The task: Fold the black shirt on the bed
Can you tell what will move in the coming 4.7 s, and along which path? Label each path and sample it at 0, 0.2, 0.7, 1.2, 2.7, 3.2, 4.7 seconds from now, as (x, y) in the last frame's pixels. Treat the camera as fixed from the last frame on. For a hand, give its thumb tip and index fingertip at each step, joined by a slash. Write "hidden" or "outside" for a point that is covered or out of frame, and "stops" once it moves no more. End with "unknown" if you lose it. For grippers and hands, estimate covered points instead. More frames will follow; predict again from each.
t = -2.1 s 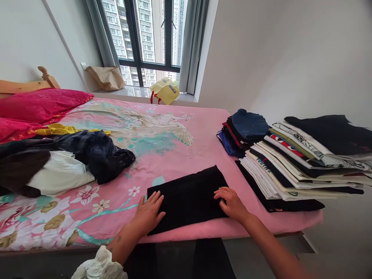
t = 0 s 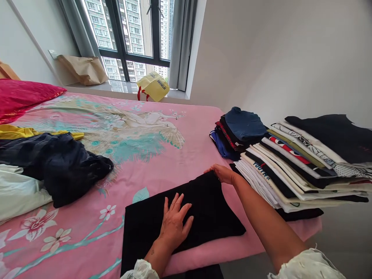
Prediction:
black shirt: (180, 217) (181, 217) (182, 217) (181, 220) (180, 220) (184, 219) (186, 226)
left hand: (188, 216)/(191, 205) (189, 216)/(191, 205) (188, 216)/(191, 205) (183, 212)/(185, 197) (127, 258)/(123, 249) (138, 238)/(140, 226) (137, 265)/(125, 274)
right hand: (211, 169)/(208, 175) (211, 175)/(211, 174) (211, 172)/(210, 171) (188, 197)/(185, 185) (238, 232)/(237, 219) (235, 228)/(236, 225) (234, 224)/(239, 228)

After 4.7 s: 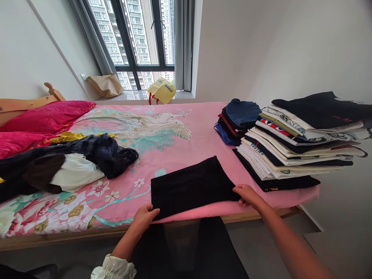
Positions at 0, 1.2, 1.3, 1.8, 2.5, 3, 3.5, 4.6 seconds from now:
left hand: (162, 206)/(156, 212) (153, 205)/(150, 203) (153, 205)/(149, 204) (161, 201)/(158, 205) (158, 190)/(159, 190) (157, 189)/(157, 190) (200, 177)/(197, 170) (184, 182)/(180, 173)
right hand: (232, 189)/(236, 191) (160, 196)/(159, 186) (155, 202)/(152, 195) (164, 199)/(159, 189) (203, 184)/(204, 183) (203, 188)/(198, 187) (210, 186)/(205, 181) (202, 167)/(203, 161)

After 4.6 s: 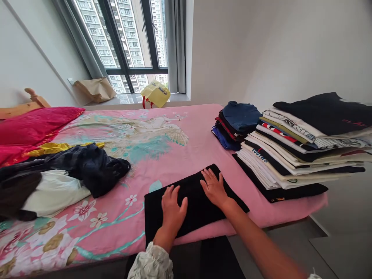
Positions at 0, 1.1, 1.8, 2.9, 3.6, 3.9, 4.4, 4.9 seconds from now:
black shirt: (193, 203) (189, 203) (216, 190) (213, 192) (213, 189) (197, 211) (192, 207) (187, 210)
left hand: (182, 198)/(177, 187) (153, 199)/(154, 199) (227, 176)/(218, 171) (213, 196)/(204, 175) (199, 180)/(209, 176) (156, 209)/(174, 205) (172, 198)/(167, 188) (169, 231)/(168, 227)
right hand: (202, 179)/(202, 171) (196, 206)/(196, 191) (238, 255)/(231, 248) (223, 182)/(228, 179) (211, 168)/(206, 160) (218, 180)/(217, 178) (219, 207)/(216, 205) (208, 222)/(213, 224)

